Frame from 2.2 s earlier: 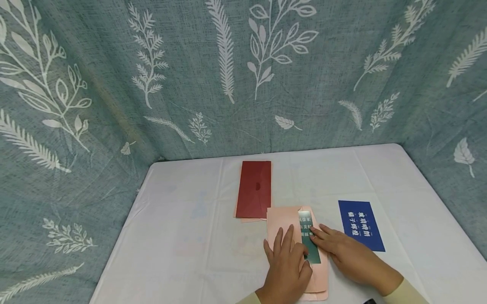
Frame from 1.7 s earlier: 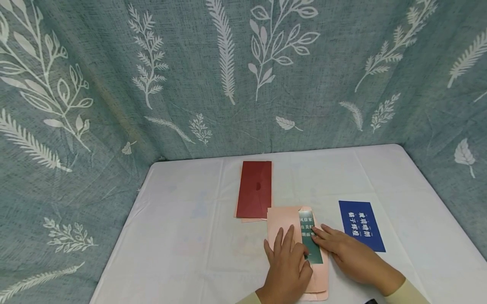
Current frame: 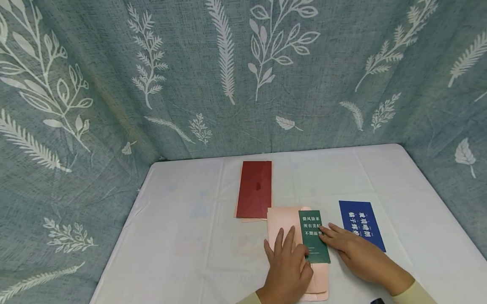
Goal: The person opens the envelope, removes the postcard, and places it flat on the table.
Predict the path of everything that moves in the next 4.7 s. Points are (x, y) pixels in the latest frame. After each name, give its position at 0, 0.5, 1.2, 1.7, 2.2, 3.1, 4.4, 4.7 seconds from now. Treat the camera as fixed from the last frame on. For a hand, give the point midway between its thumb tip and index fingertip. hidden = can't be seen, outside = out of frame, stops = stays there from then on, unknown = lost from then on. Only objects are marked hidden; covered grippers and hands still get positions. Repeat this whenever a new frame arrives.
right hand: (313, 240) (312, 233) (320, 216) (326, 215) (319, 216) (307, 220) (312, 223) (314, 222)

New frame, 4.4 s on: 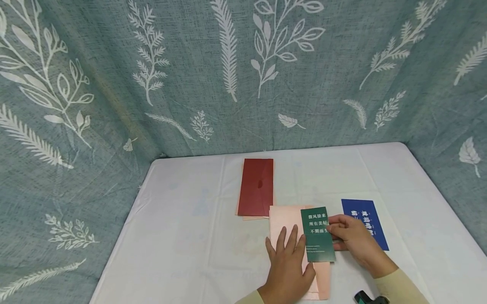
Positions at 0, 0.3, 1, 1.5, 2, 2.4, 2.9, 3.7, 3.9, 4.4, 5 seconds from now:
green postcard with white text: (317, 234) (319, 234) (321, 234) (325, 231) (331, 229) (335, 228) (340, 227) (348, 226) (350, 225) (356, 224) (361, 225)
right hand: (314, 222) (315, 221) (319, 220) (324, 219) (331, 215) (335, 214) (340, 214) (349, 212) (350, 212) (358, 212) (363, 212)

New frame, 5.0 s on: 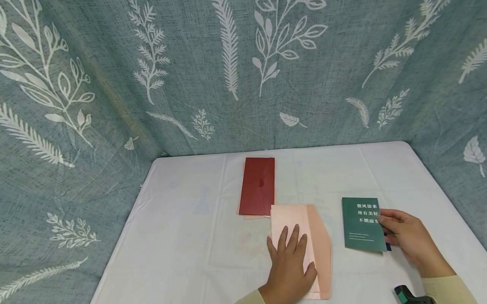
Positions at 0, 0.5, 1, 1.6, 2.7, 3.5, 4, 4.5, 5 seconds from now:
right hand: (365, 211) (367, 212) (371, 212) (379, 211) (348, 210) (311, 230) (307, 239) stops

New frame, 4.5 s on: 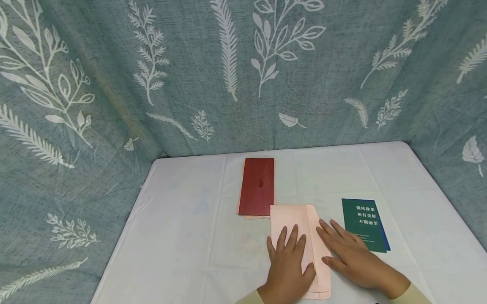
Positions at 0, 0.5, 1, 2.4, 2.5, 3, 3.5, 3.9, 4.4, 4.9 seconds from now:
left hand: (297, 245) (294, 240) (289, 228) (237, 201) (235, 201) (216, 197) (209, 197) (213, 199) (219, 199) (223, 197)

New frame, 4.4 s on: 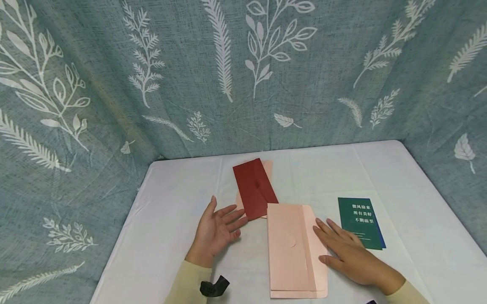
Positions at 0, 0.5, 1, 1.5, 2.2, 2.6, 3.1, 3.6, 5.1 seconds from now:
dark red envelope: (256, 189) (258, 188) (259, 188) (260, 188) (262, 185) (265, 183) (269, 182) (270, 182) (273, 181)
left hand: (217, 200) (220, 198) (218, 191) (219, 188) (226, 186) (229, 185) (230, 182) (227, 173) (243, 171)

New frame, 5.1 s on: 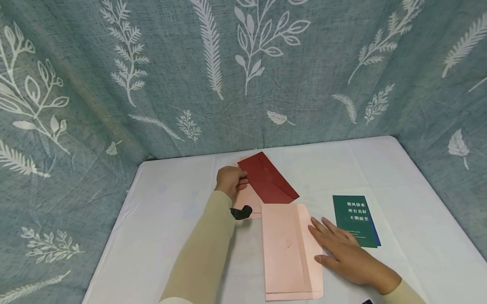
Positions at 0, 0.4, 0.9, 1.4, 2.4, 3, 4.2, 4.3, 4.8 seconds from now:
dark red envelope: (267, 180) (262, 179) (251, 175) (246, 177) (270, 219) (281, 242) (284, 250) stops
left hand: (237, 170) (230, 168) (218, 164) (211, 166) (237, 196) (248, 213) (248, 217) (249, 217) (261, 229)

